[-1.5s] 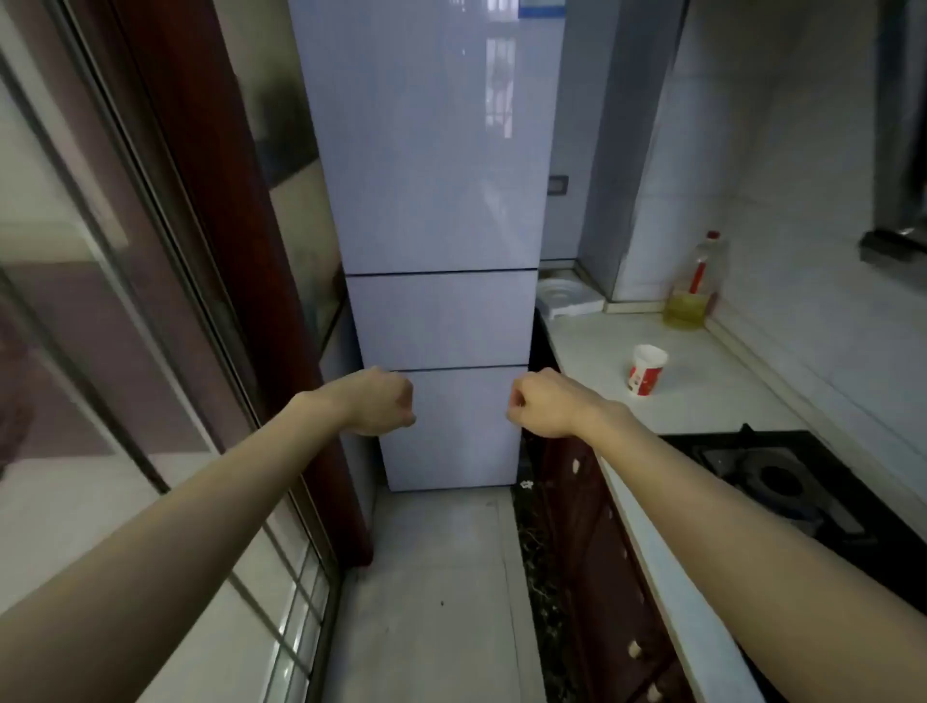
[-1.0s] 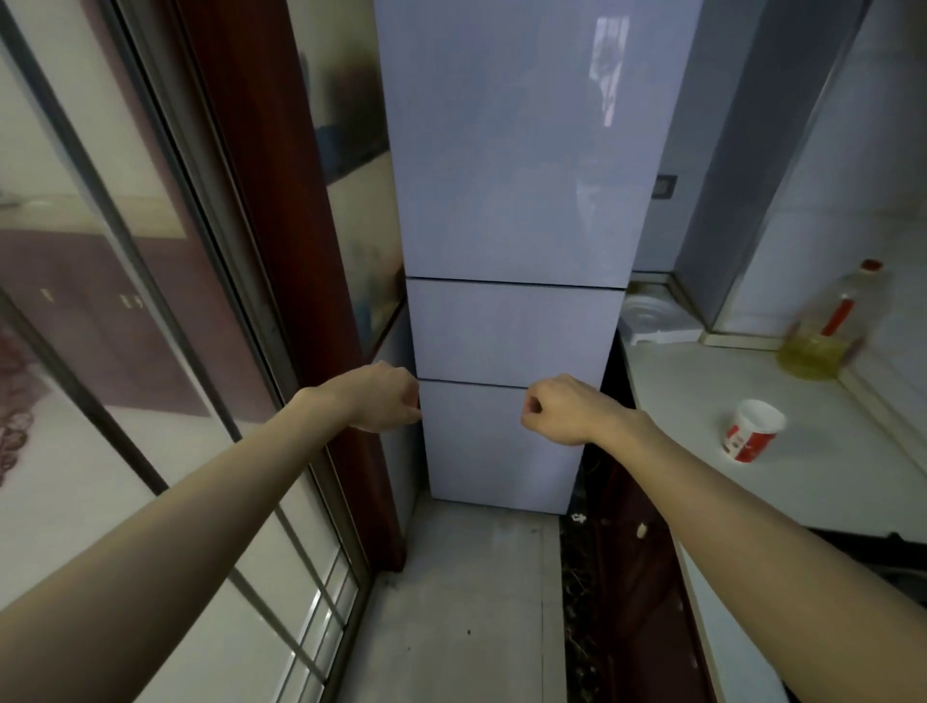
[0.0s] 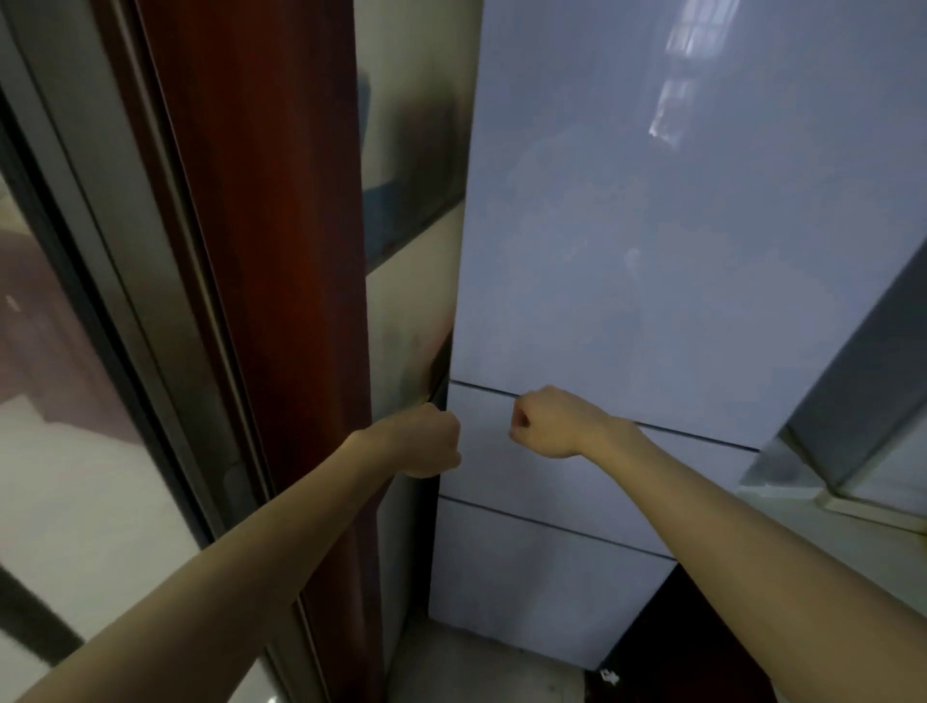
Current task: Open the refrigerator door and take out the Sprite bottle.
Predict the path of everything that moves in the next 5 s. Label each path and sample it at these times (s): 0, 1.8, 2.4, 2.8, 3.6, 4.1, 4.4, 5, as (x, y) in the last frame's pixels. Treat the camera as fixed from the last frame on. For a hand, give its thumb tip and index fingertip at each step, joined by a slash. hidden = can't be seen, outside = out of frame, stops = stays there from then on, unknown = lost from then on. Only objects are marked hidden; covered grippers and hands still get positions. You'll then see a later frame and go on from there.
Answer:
white upper refrigerator door: (666, 196) (631, 235) (752, 266) (897, 303) outside outside stops
left hand: (454, 447)/(433, 458) (430, 401)/(441, 388) unknown
right hand: (516, 428)/(530, 434) (429, 329)/(438, 325) unknown

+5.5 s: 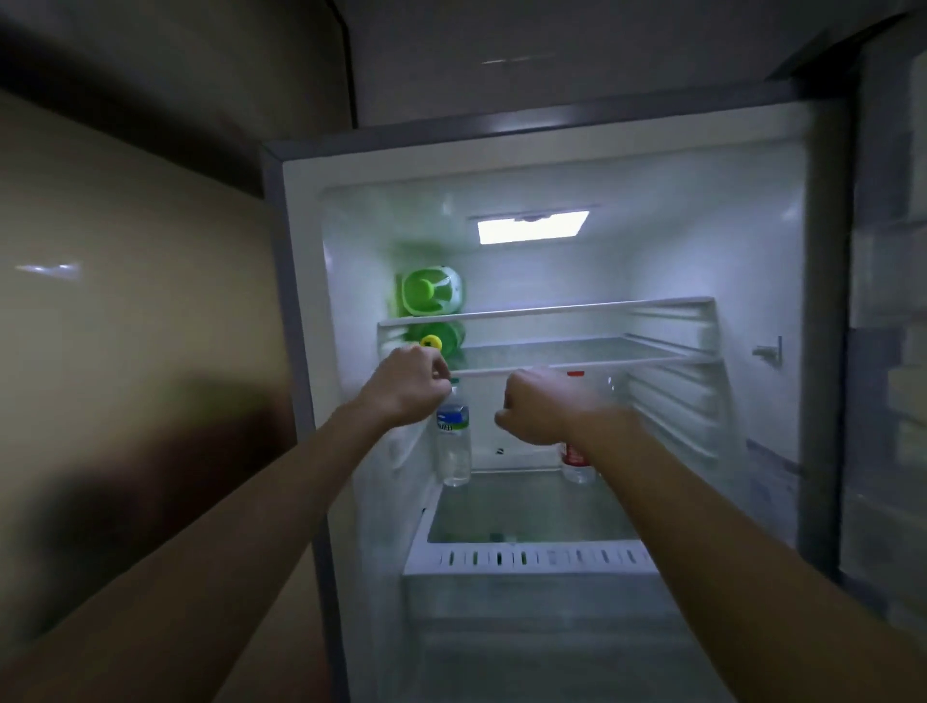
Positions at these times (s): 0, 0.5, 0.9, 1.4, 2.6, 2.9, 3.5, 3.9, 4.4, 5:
white upper refrigerator door: (891, 391) (891, 391) (891, 391) (891, 391) (891, 391) (891, 391) (891, 391) (891, 391) outside outside
green Sprite bottle: (436, 339) (444, 339) (443, 342) (445, 349) (440, 624) outside hidden hidden hidden hidden
yellow bottle cap: (432, 344) (434, 343) (437, 343) (439, 355) (394, 481) outside hidden hidden hidden hidden
left hand: (444, 381)/(447, 377) (451, 361)/(441, 333) (458, 353)/(439, 336) (458, 360)/(433, 336) (422, 499)/(395, 462) outside unknown
right hand: (507, 408)/(522, 419) (493, 362)/(501, 378) (488, 375)/(501, 389) (483, 384)/(492, 401) (562, 609)/(575, 624) outside unknown

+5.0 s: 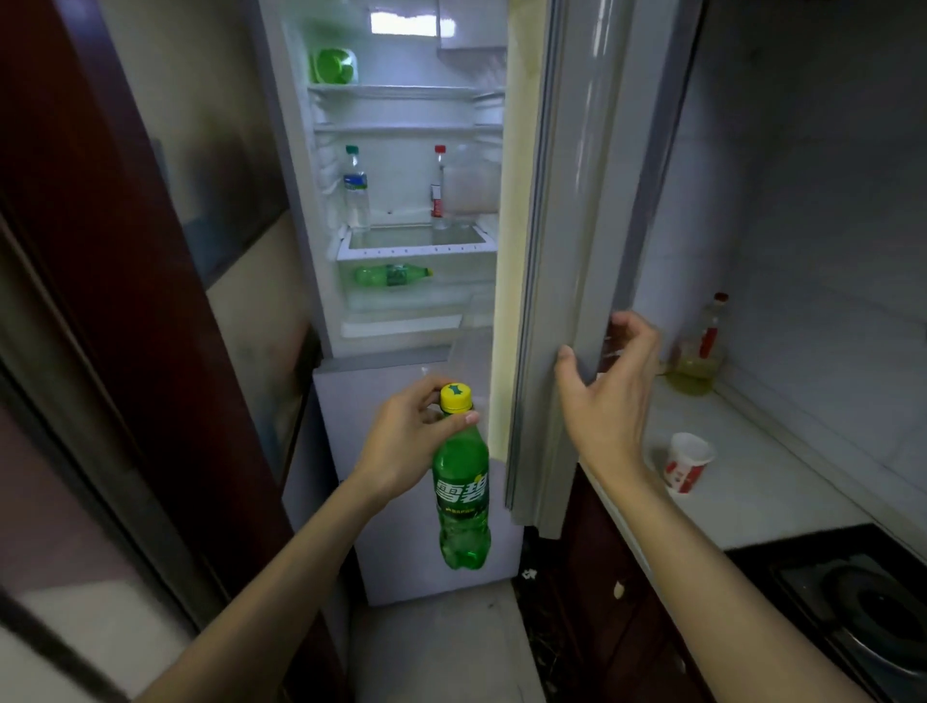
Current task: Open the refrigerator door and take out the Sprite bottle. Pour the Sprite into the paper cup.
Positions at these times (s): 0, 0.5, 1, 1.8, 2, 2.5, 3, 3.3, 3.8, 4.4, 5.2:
white upper refrigerator door: (572, 225) (493, 216) (458, 213) (430, 209) (428, 211) (434, 236) (435, 259) (435, 259) (435, 259) (435, 259) hidden
green Sprite bottle: (462, 484) (345, 479) (340, 438) (385, 354) (385, 342) (394, 341) (492, 342) (569, 357) (639, 394) (646, 395) (810, 562)
yellow bottle cap: (456, 397) (342, 408) (324, 384) (373, 311) (377, 302) (395, 304) (499, 307) (577, 323) (646, 368) (666, 380) (872, 557)
red and white paper cup: (687, 462) (687, 462) (687, 462) (687, 462) (687, 462) (687, 462) (687, 462) (687, 462) (685, 462) (694, 472) outside
left hand: (474, 413)/(467, 399) (360, 423)/(354, 404) (344, 395)/(335, 376) (384, 319)/(378, 309) (387, 311)/(383, 300) (402, 314)/(400, 300) (505, 318)/(505, 307) (585, 337)/(584, 324) (650, 381)/(653, 366) (667, 392)/(674, 378) (858, 580)/(894, 564)
right hand: (566, 350)/(614, 318) (375, 329)/(420, 303) (330, 299)/(345, 282) (427, 276)/(414, 241) (426, 277)/(411, 238) (424, 277)/(409, 240) (546, 308)/(541, 291) (664, 368)/(670, 355) (672, 446)/(713, 431) (673, 446)/(716, 443) (902, 659)/outside

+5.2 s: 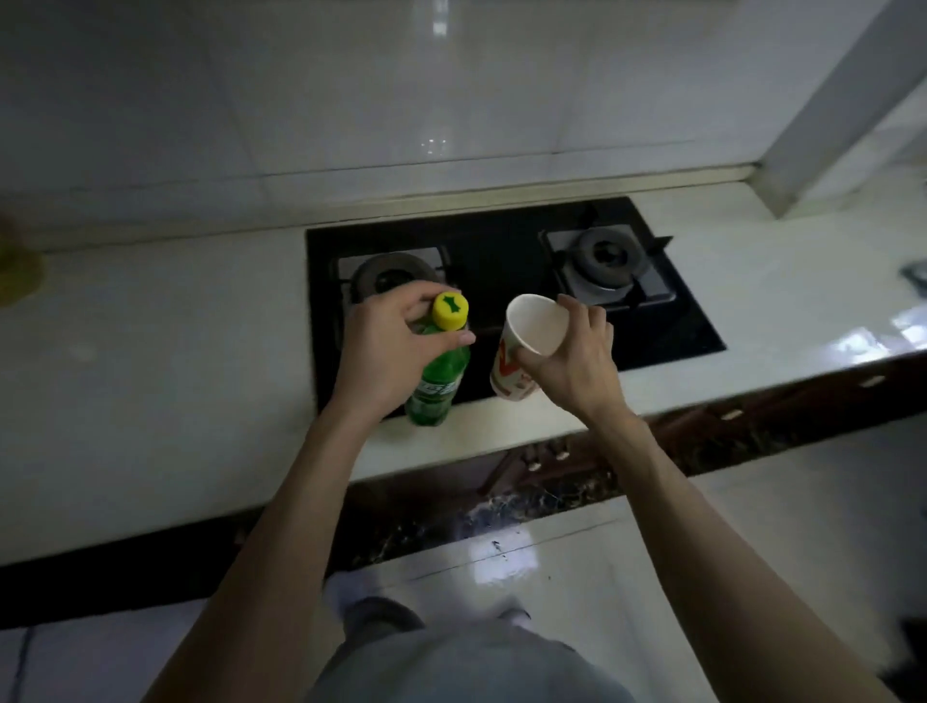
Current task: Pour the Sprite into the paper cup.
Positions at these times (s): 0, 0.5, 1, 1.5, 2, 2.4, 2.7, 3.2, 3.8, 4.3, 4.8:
green Sprite bottle: (439, 371) (837, 442) outside outside outside outside outside outside outside outside outside
yellow bottle cap: (450, 309) (862, 371) outside outside outside outside outside outside outside outside outside
red and white paper cup: (527, 345) (880, 443) outside outside outside (915, 270) stops
left hand: (472, 341)/(463, 297) (877, 410)/(866, 363) outside outside outside outside outside outside outside outside outside
right hand: (510, 342)/(563, 296) (902, 429)/outside outside outside outside outside outside outside outside outside outside

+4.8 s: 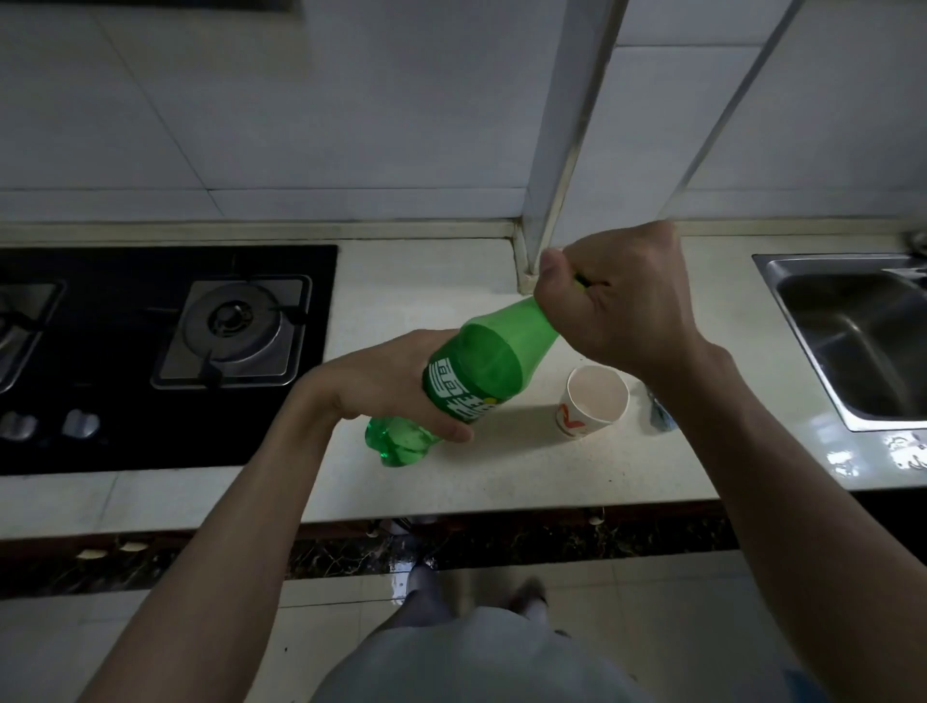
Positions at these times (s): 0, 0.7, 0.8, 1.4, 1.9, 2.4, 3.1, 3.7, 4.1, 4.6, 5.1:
green Sprite bottle: (463, 377) (446, 383) (450, 365) (450, 372) (537, 356) (604, 372) (598, 409) (556, 426) (550, 422) (547, 430) (544, 429)
yellow bottle cap: (565, 267) (526, 268) (543, 257) (588, 252) (621, 249) (702, 281) (676, 325) (646, 346) (650, 356) stops
left hand: (466, 441)/(497, 374) (452, 449)/(472, 391) (464, 420)/(473, 356) (449, 436)/(477, 387) (563, 406)/(555, 343) (629, 415)/(616, 355) (636, 449)/(601, 378) (591, 453)/(561, 407) (581, 450)/(551, 403) (576, 457)/(546, 412) (572, 457)/(544, 411)
right hand: (541, 238)/(584, 304) (485, 237)/(540, 299) (491, 229)/(546, 295) (506, 244)/(548, 301) (614, 248)/(608, 254) (694, 282)/(682, 277) (673, 338)/(659, 319) (645, 353)/(636, 337) (649, 362)/(640, 346) stops

